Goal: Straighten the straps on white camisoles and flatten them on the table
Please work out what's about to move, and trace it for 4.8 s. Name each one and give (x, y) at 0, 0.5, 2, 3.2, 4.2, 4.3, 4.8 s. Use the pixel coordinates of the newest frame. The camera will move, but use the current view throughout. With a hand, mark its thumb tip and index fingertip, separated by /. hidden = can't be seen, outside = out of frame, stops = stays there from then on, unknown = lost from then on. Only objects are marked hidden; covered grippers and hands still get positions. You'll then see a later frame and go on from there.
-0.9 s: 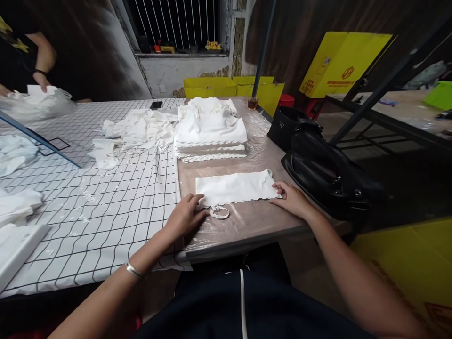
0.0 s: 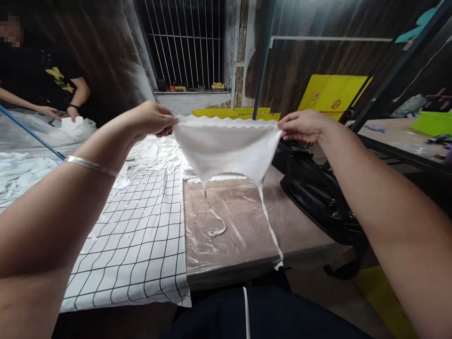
white camisole: (227, 149) (240, 203) (246, 236) (241, 227) (251, 235) stops
left hand: (176, 116)/(173, 128) (194, 226)/(193, 232) (214, 276)/(216, 263) (229, 233)/(242, 238) (232, 195)/(237, 194) (233, 196)/(237, 196) (231, 191)/(237, 190)
right hand: (275, 126)/(278, 126) (286, 199)/(289, 203) (270, 214)/(272, 214) (230, 156)/(227, 146) (237, 235)/(235, 234) (237, 232)/(233, 230) (232, 236)/(232, 234)

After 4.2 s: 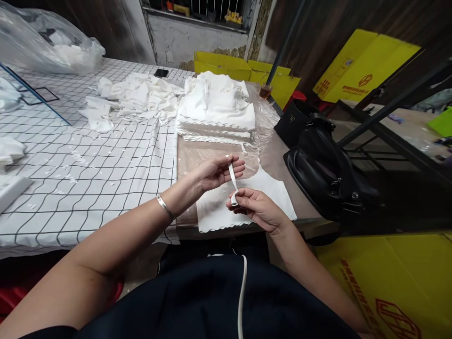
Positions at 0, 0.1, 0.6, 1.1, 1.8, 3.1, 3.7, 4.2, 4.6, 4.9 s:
left hand: (233, 158)/(239, 158) (234, 159)/(239, 159) (232, 153)/(239, 153) (221, 183)/(216, 184) (229, 193)/(226, 197) (227, 242)/(232, 215) (218, 233)/(231, 216) (219, 234)/(231, 217) (220, 234)/(232, 217) (213, 232)/(225, 214)
right hand: (234, 198)/(230, 197) (234, 195)/(229, 193) (228, 198)/(227, 197) (240, 168)/(244, 170) (225, 185)/(227, 185) (217, 149)/(218, 141) (212, 144)/(214, 142) (213, 153)/(217, 149) (209, 146)/(212, 141) (206, 154)/(210, 146)

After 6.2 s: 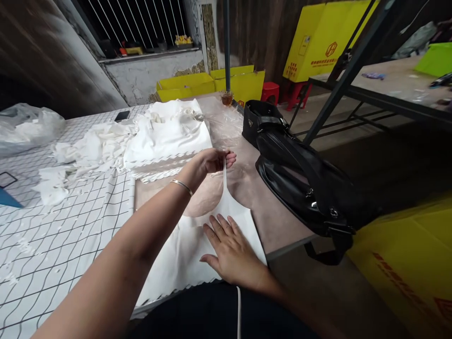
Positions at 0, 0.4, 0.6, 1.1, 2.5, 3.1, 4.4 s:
white camisole: (200, 247) (194, 249) (186, 259) (181, 268) (204, 249) (204, 249) (199, 247)
left hand: (227, 153)/(232, 151) (215, 107)/(218, 106) (219, 123)/(222, 123) (226, 186)/(236, 182) (224, 226)/(222, 230) (224, 226)/(221, 232) (241, 303)/(244, 253)
right hand: (200, 259)/(203, 227) (201, 259)/(202, 227) (204, 248)/(205, 226) (220, 193)/(218, 200) (226, 219)/(230, 221) (225, 219)/(229, 223) (222, 176)/(224, 169)

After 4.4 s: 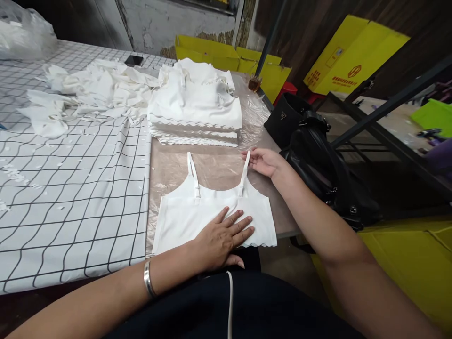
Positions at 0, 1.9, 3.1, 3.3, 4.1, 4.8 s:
white camisole: (215, 217) (197, 84) (190, 94) stops
left hand: (247, 269)/(253, 231) (155, 75)/(155, 67) (156, 50)/(154, 54) (139, 83)/(128, 81) unknown
right hand: (247, 158)/(251, 152) (238, 100)/(247, 95) (225, 119)/(224, 118) (223, 124)/(220, 120) (207, 162)/(208, 161) (255, 146)/(255, 146)

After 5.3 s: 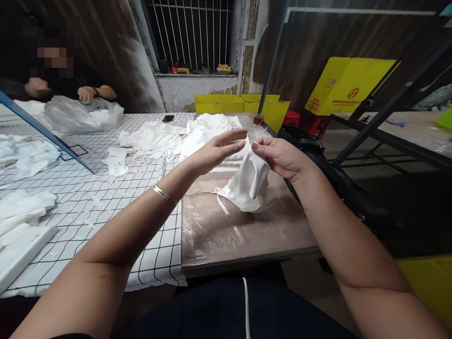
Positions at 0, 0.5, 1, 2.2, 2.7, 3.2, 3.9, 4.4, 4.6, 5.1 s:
white camisole: (249, 179) (257, 169) (243, 164) (220, 198) (230, 182) (237, 127) (240, 212) (236, 228) (240, 235) (236, 231)
left hand: (245, 148)/(248, 134) (252, 148)/(252, 150) (249, 109)/(244, 104) (205, 197)/(195, 196) (186, 184)/(187, 188) (191, 87)/(188, 89) (196, 230)/(203, 220) (183, 246)/(191, 244) (187, 254)/(196, 243) (202, 229)/(199, 229)
right hand: (251, 143)/(255, 148) (268, 121)/(272, 128) (274, 131)/(286, 133) (233, 191)/(239, 177) (276, 162)/(276, 161) (296, 117)/(301, 123) (285, 219)/(284, 220) (294, 240)/(287, 237) (278, 229)/(282, 231) (250, 227)/(249, 214)

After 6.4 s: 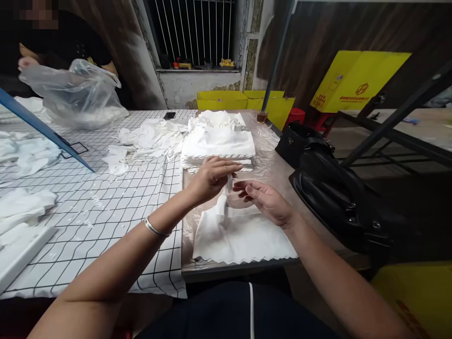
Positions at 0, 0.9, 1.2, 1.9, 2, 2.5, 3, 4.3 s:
white camisole: (244, 235) (244, 232) (236, 231) (226, 235) (225, 236) stops
left hand: (232, 174)/(244, 171) (199, 221)/(202, 212) (198, 218)/(198, 211) (203, 221)/(205, 223) (203, 221)/(205, 222) (203, 221)/(203, 225) (202, 221)/(203, 226) (205, 220)/(206, 222)
right hand: (245, 186)/(235, 185) (241, 175)/(245, 175) (233, 183)/(238, 183) (203, 206)/(210, 207) (199, 209)/(206, 210) (194, 216)/(203, 217) (194, 217)/(203, 217) (197, 214)/(205, 215)

